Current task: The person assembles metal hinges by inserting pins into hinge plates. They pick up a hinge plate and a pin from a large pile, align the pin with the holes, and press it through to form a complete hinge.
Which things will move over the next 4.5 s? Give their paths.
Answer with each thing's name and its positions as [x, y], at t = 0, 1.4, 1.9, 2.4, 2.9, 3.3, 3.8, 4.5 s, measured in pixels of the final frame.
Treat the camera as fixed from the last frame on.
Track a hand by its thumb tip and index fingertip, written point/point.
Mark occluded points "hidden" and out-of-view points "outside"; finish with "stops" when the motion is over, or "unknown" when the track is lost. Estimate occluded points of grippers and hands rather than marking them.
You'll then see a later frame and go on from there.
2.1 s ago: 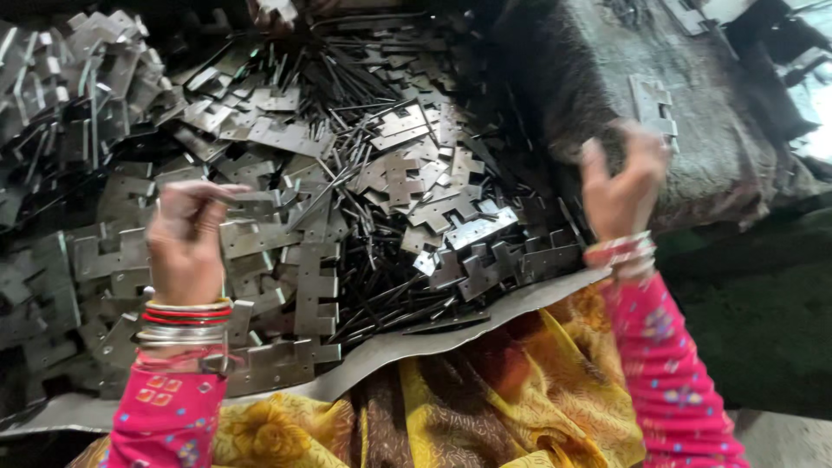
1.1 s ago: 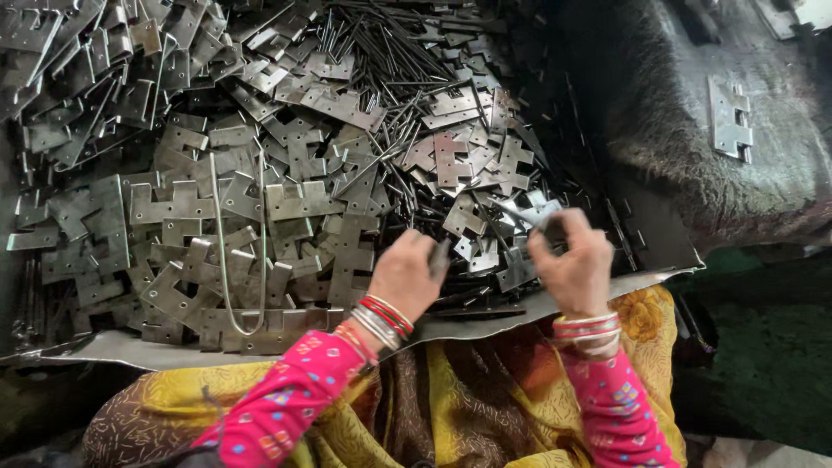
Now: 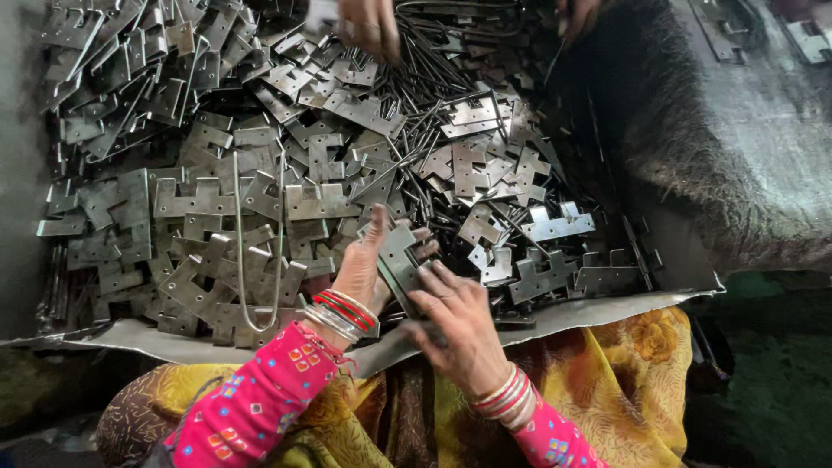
notched steel hinge plate: [394, 260] [764, 198] [825, 143] hidden hidden hidden hidden hidden
notched steel hinge plate: [404, 266] [762, 198] [821, 143] hidden hidden hidden hidden hidden
notched steel hinge plate: hidden [336, 230] [282, 161] [432, 225] [455, 272] [386, 235] [406, 242] [491, 211]
notched steel hinge plate: hidden hidden hidden [505, 218] [568, 251] [543, 276] [409, 245] [488, 211]
left hand: [384, 219]/[410, 225] [323, 253]/[334, 199] [286, 178]/[284, 138] [429, 252]/[419, 235] [425, 290]/[435, 264] [391, 206]/[412, 217] [407, 216]/[435, 219] [363, 228]/[341, 203]
right hand: [418, 323]/[423, 288] [779, 203]/[787, 215] [620, 204]/[632, 193] [488, 224]/[495, 217] [551, 243]/[562, 248] [542, 257]/[546, 247] [476, 244]/[479, 227] [506, 231]/[507, 208]

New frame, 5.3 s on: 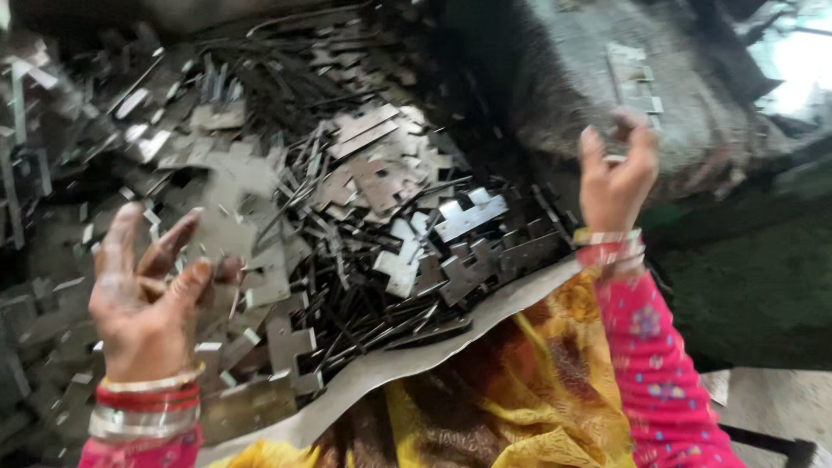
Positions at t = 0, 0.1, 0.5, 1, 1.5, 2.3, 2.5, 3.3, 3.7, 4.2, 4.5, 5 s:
notched steel hinge plate: [234, 208] [156, 270] [263, 281] [356, 341] [232, 296] [350, 316] [382, 301] [610, 78] [619, 83] [619, 83] [619, 83] hidden
notched steel hinge plate: hidden hidden [403, 243] [436, 266] [448, 242] [354, 317] [381, 302] [608, 78] [617, 83] [617, 83] [617, 83] hidden
notched steel hinge plate: hidden hidden hidden hidden hidden hidden hidden [262, 256] [227, 246] [200, 278] [288, 277] [205, 288]
notched steel hinge plate: hidden hidden hidden hidden hidden hidden hidden [456, 260] [456, 260] [444, 267] [431, 246] [445, 262]
left hand: [204, 269]/[163, 216] [178, 278]/[180, 228] [301, 289]/[298, 284] [369, 340]/[370, 335] [249, 260]/[269, 253] [335, 279]/[360, 277] [284, 273]/[268, 276] [267, 284]/[250, 295] [149, 236]/[203, 223] [219, 256]/[253, 253] [309, 287]/[302, 276] [241, 251]/[257, 237]
right hand: [591, 137]/[615, 121] [490, 199]/[497, 178] [422, 261]/[419, 246] [433, 266]/[447, 252] [454, 249]/[465, 240] [387, 320]/[377, 302] [409, 306]/[403, 286] [622, 81]/[630, 74] [543, 139]/[555, 127] [437, 291]/[433, 239] [459, 244]/[456, 207] [471, 229]/[473, 234]

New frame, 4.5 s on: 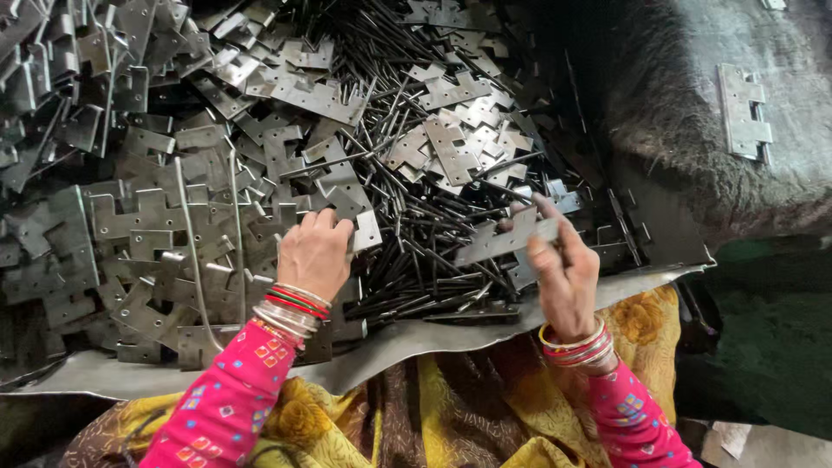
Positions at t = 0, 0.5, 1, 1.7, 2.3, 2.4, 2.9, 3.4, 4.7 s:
notched steel hinge plate: [348, 234] [282, 226] [372, 287] [447, 248] [734, 74] [734, 74] [734, 74] hidden hidden
notched steel hinge plate: [507, 238] [512, 257] [385, 287] [443, 247] [731, 74] [731, 74] [731, 74] hidden hidden
steel hinge pin: hidden [320, 214] [363, 269] hidden hidden hidden hidden hidden hidden
notched steel hinge plate: hidden hidden hidden [318, 210] [252, 210] [282, 212] [423, 295] [402, 238] [456, 253]
notched steel hinge plate: hidden hidden hidden hidden [531, 264] [531, 264] [538, 262] [579, 218] [452, 254]
left hand: [346, 247]/[343, 234] [299, 194]/[316, 184] [376, 236]/[414, 247] [337, 233]/[313, 219] [192, 170]/[247, 179] [248, 187]/[279, 194] [423, 295]/[434, 282] [416, 263]/[414, 254] [349, 222]/[327, 219]
right hand: [528, 242]/[532, 203] [536, 229]/[535, 234] [413, 244]/[413, 228] [468, 253]/[462, 244] [742, 76]/[782, 64] [687, 101]/[711, 93] [546, 294]/[550, 255] [583, 224]/[595, 219] [481, 266]/[478, 244]

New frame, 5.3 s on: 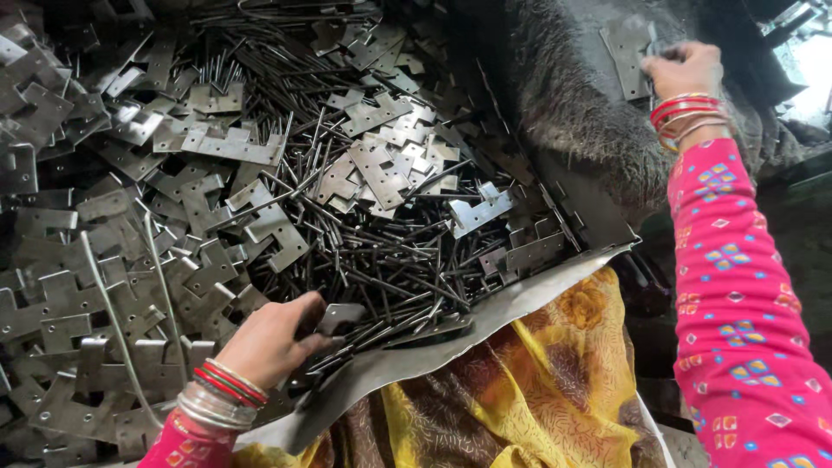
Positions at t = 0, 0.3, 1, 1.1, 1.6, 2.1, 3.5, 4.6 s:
notched steel hinge plate: [629, 58] [657, 50] hidden hidden hidden hidden hidden hidden
notched steel hinge plate: [627, 58] [653, 50] hidden hidden hidden hidden hidden hidden
notched steel hinge plate: [331, 325] [324, 299] [327, 281] [337, 280] [223, 262] [318, 304] [642, 73] [650, 94]
rusty notched hinge plate: hidden hidden [391, 298] [417, 278] [445, 271] [383, 303] [637, 74] [646, 89]
steel hinge pin: hidden hidden hidden hidden [316, 300] [337, 278] hidden hidden
notched steel hinge plate: hidden hidden hidden hidden hidden hidden [201, 252] [277, 244]
notched steel hinge plate: [481, 209] [481, 209] [481, 209] [481, 209] [481, 209] [481, 209] [481, 209] [474, 227]
left hand: [331, 338]/[320, 309] [305, 293]/[305, 273] [339, 287]/[326, 277] [342, 284]/[330, 280] [296, 271]/[293, 226] [344, 269]/[367, 270] [84, 248]/[199, 230] [313, 266]/[331, 260]
right hand: [658, 63]/[671, 47] [554, 147]/[567, 136] [455, 303]/[454, 287] [468, 272]/[468, 259] [499, 263]/[489, 251] [430, 272]/[440, 232] [667, 85]/[678, 63] [514, 227]/[515, 219]

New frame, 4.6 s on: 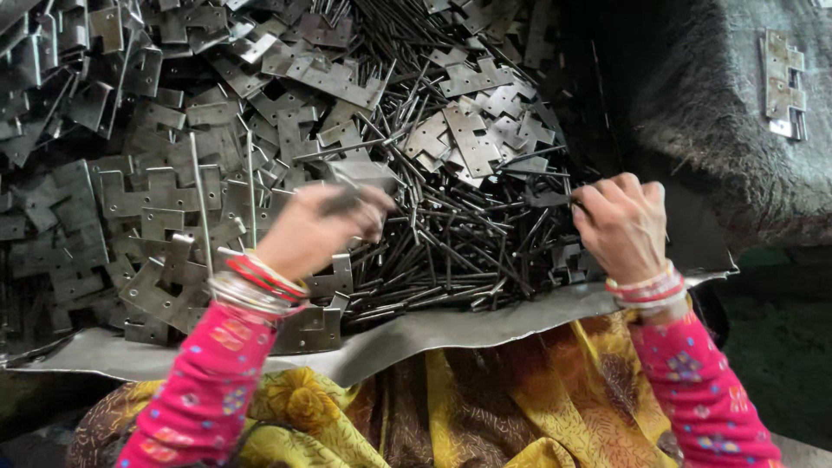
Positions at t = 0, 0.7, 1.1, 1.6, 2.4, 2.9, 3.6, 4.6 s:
notched steel hinge plate: [348, 182] [354, 204] [353, 226] [377, 250] [616, 133] [773, 61] [773, 61] hidden
notched steel hinge plate: [556, 199] [541, 225] [517, 221] [379, 253] [612, 134] [769, 61] [769, 61] hidden
notched steel hinge plate: hidden hidden hidden hidden [299, 186] [306, 206] [350, 236] [357, 232]
notched steel hinge plate: hidden hidden hidden hidden hidden [600, 242] [572, 234] [546, 201]
left hand: [375, 213]/[389, 210] [367, 237]/[368, 228] [370, 189]/[389, 197] [376, 211]/[402, 218] [323, 228]/[317, 213] [295, 189]/[287, 176] [372, 218]/[382, 236] [380, 210]/[395, 217]
right hand: [576, 209]/[579, 201] [558, 241]/[563, 229] [531, 226]/[534, 216] [441, 253]/[449, 229] [638, 159]/[640, 138] [777, 74]/[821, 62] [582, 241]/[580, 224] [584, 244]/[604, 229]

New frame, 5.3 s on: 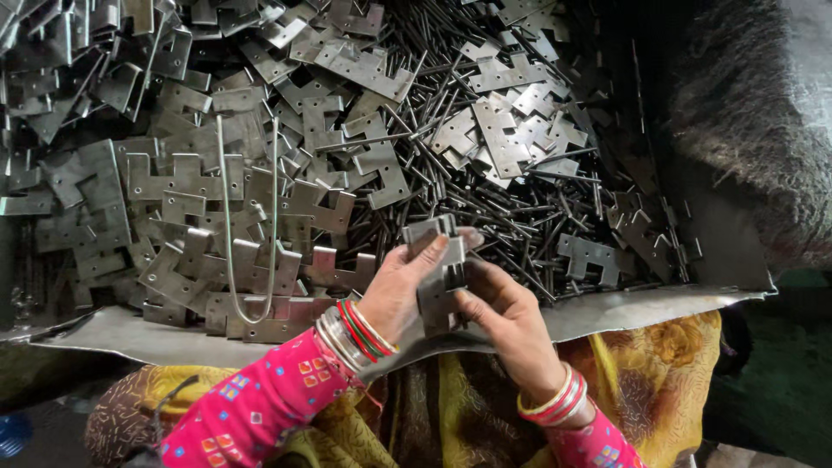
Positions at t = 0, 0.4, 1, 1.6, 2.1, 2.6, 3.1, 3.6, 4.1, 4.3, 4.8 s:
notched steel hinge plate: [435, 273] [456, 274] outside outside hidden hidden hidden hidden hidden hidden hidden
notched steel hinge plate: [438, 277] [450, 275] [830, 87] outside hidden hidden hidden hidden hidden hidden hidden
notched steel hinge plate: [316, 205] [327, 211] [344, 218] [387, 251] [350, 194] [290, 101] [384, 253] [304, 137] [398, 227] [392, 233] [470, 230]
notched steel hinge plate: hidden hidden [595, 238] [595, 238] [582, 231] [604, 225] [574, 230] [560, 190] [407, 232] [391, 235] [466, 231]
U-shaped metal wire: [251, 227] [283, 240] [317, 254] [298, 219] [298, 219] [305, 223] [303, 216] stops
left hand: [436, 232]/[465, 237] [335, 188]/[339, 179] [347, 197]/[344, 191] [399, 239]/[385, 229] [395, 248]/[386, 249] [305, 161]/[317, 71] [399, 267]/[385, 254] [356, 165]/[370, 175] [373, 174]/[418, 187] [390, 185]/[424, 186] [366, 253]/[357, 239]
right hand: [461, 296]/[457, 265] [466, 285]/[462, 263] outside [599, 217]/[613, 189] [565, 246]/[591, 227] [586, 233]/[614, 231] [568, 235]/[579, 229] [585, 225]/[593, 214] [428, 273]/[437, 245] [436, 272]/[450, 235] [482, 248]/[480, 227]

